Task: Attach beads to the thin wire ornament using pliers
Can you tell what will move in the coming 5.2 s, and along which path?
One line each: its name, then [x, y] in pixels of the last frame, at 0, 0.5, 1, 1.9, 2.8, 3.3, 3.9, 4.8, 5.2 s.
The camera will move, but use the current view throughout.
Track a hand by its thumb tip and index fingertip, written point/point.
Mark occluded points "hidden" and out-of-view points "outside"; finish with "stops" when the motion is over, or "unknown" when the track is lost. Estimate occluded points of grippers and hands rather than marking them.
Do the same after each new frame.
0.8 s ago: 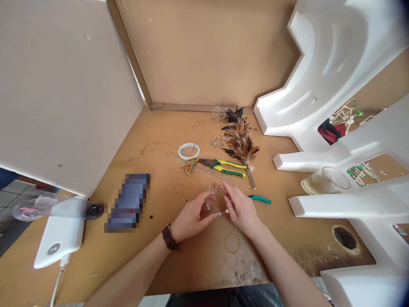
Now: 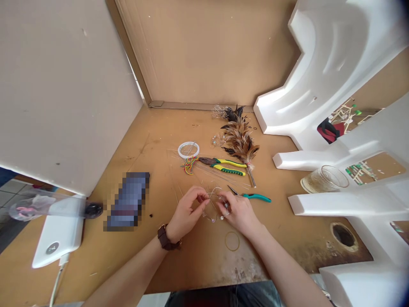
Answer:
left hand: [208, 200]/[209, 201] [206, 200]/[209, 199] [211, 204]/[214, 202] [203, 194]/[210, 196] [199, 196]/[206, 198] [204, 199]/[209, 199] [207, 201]/[211, 199] [210, 203]/[211, 207] [206, 195]/[205, 196]
right hand: [220, 204]/[216, 195] [224, 207]/[214, 189] [220, 207]/[210, 197] [227, 200]/[219, 187] [218, 207]/[214, 208] [217, 204]/[217, 212] [220, 200]/[217, 208] [217, 204]/[218, 204] [224, 194]/[218, 199]

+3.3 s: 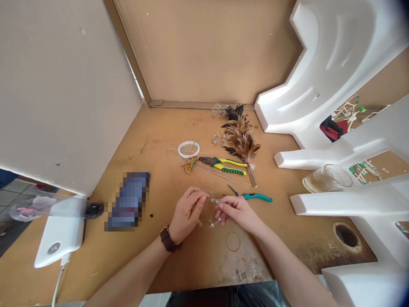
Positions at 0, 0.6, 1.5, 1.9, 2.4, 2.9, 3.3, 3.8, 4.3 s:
thin wire ornament with beads: [210, 211] [212, 206] [215, 209] [214, 207] [214, 209] [207, 199] [207, 200] [211, 199] [211, 198]
left hand: [204, 199]/[209, 199] [207, 201]/[211, 199] [210, 203]/[211, 207] [206, 194]/[205, 195] [204, 194]/[204, 198] [195, 186]/[194, 190] [195, 186]/[195, 189] [198, 190]/[198, 189] [197, 189]/[197, 189]
right hand: [218, 204]/[217, 212] [220, 200]/[217, 208] [218, 204]/[218, 204] [224, 194]/[218, 199] [223, 196]/[219, 204] [221, 202]/[217, 200] [221, 203]/[218, 201] [222, 199]/[221, 196] [225, 194]/[221, 199]

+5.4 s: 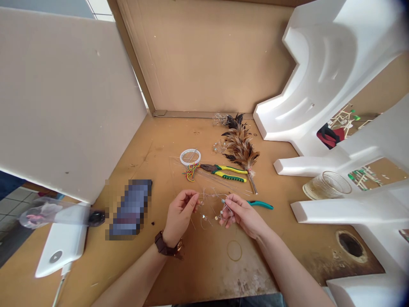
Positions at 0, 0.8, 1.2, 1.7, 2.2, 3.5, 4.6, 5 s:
thin wire ornament with beads: [213, 208] [212, 208] [215, 201] [208, 216] [206, 229] [213, 226] [211, 219] [214, 213]
left hand: [198, 196]/[198, 196] [193, 195]/[198, 195] [200, 200]/[199, 189] [199, 201]/[204, 193] [204, 209]/[211, 208] [202, 212]/[202, 213] [205, 206]/[210, 205] [206, 207]/[213, 202]
right hand: [227, 200]/[227, 205] [227, 199]/[228, 202] [232, 196]/[231, 199] [219, 216]/[222, 217] [234, 195]/[234, 201] [218, 199]/[218, 200] [220, 209]/[218, 202] [222, 206]/[221, 202]

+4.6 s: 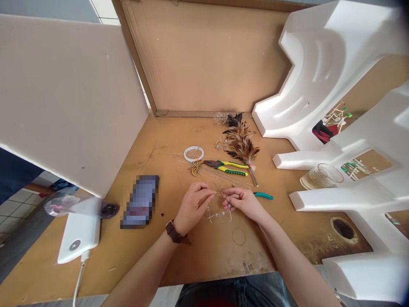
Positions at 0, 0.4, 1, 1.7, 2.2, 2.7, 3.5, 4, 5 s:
thin wire ornament with beads: [218, 207] [221, 202] [225, 207] [229, 216] [232, 217] [226, 211] [223, 213] [218, 223] [217, 229]
left hand: [212, 195]/[217, 195] [213, 197]/[219, 193] [216, 203]/[223, 202] [219, 204]/[225, 205] [220, 204]/[222, 207] [217, 200]/[219, 203] [216, 200]/[217, 204] [215, 204]/[215, 208] [216, 209]/[216, 213]
right hand: [226, 199]/[223, 193] [227, 196]/[226, 193] [228, 191]/[230, 201] [228, 194]/[234, 206] [226, 195]/[232, 205] [230, 189]/[229, 194] [228, 207]/[227, 210] [228, 190]/[224, 190] [222, 182]/[222, 179]

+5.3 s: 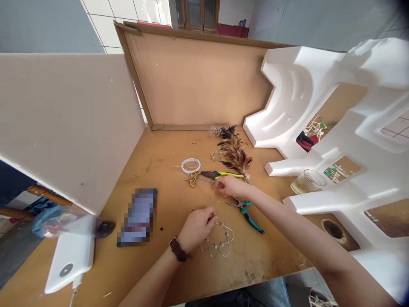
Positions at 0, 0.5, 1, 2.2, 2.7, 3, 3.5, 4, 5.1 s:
thin wire ornament with beads: [217, 237] [217, 225] [218, 224] [217, 219] [218, 226] [216, 216] [220, 211] [223, 215] [223, 217]
left hand: [215, 218]/[215, 222] [211, 208]/[211, 214] [211, 208]/[211, 214] [212, 208]/[216, 207] [214, 209]/[217, 207] [209, 204]/[211, 203] [211, 205]/[210, 206] [216, 210]/[218, 210] [216, 209]/[219, 211]
right hand: [222, 191]/[218, 190] [228, 198]/[225, 199] [225, 205]/[223, 206] [223, 206]/[222, 209] [218, 207]/[217, 208] [221, 214]/[219, 205] [226, 202]/[222, 202] [227, 202]/[226, 214] [228, 201]/[230, 215]

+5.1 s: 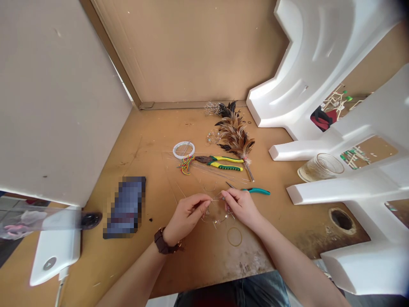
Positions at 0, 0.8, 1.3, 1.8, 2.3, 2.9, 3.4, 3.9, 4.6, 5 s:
thin wire ornament with beads: [216, 211] [217, 213] [214, 213] [208, 213] [208, 222] [214, 210] [213, 208] [213, 206] [225, 207] [227, 206]
left hand: [208, 203]/[212, 204] [209, 202]/[213, 204] [206, 198]/[209, 199] [202, 196]/[205, 197] [207, 204]/[212, 206] [209, 206]/[213, 207] [204, 200]/[209, 200] [202, 198]/[204, 200] [212, 207]/[214, 205] [211, 208]/[210, 211]
right hand: [223, 193]/[225, 207] [220, 197]/[225, 210] [222, 195]/[225, 209] [220, 199]/[224, 212] [214, 213]/[211, 208] [218, 196]/[216, 198] [220, 195]/[218, 198] [221, 194]/[219, 196] [233, 190]/[229, 192] [241, 190]/[234, 192]

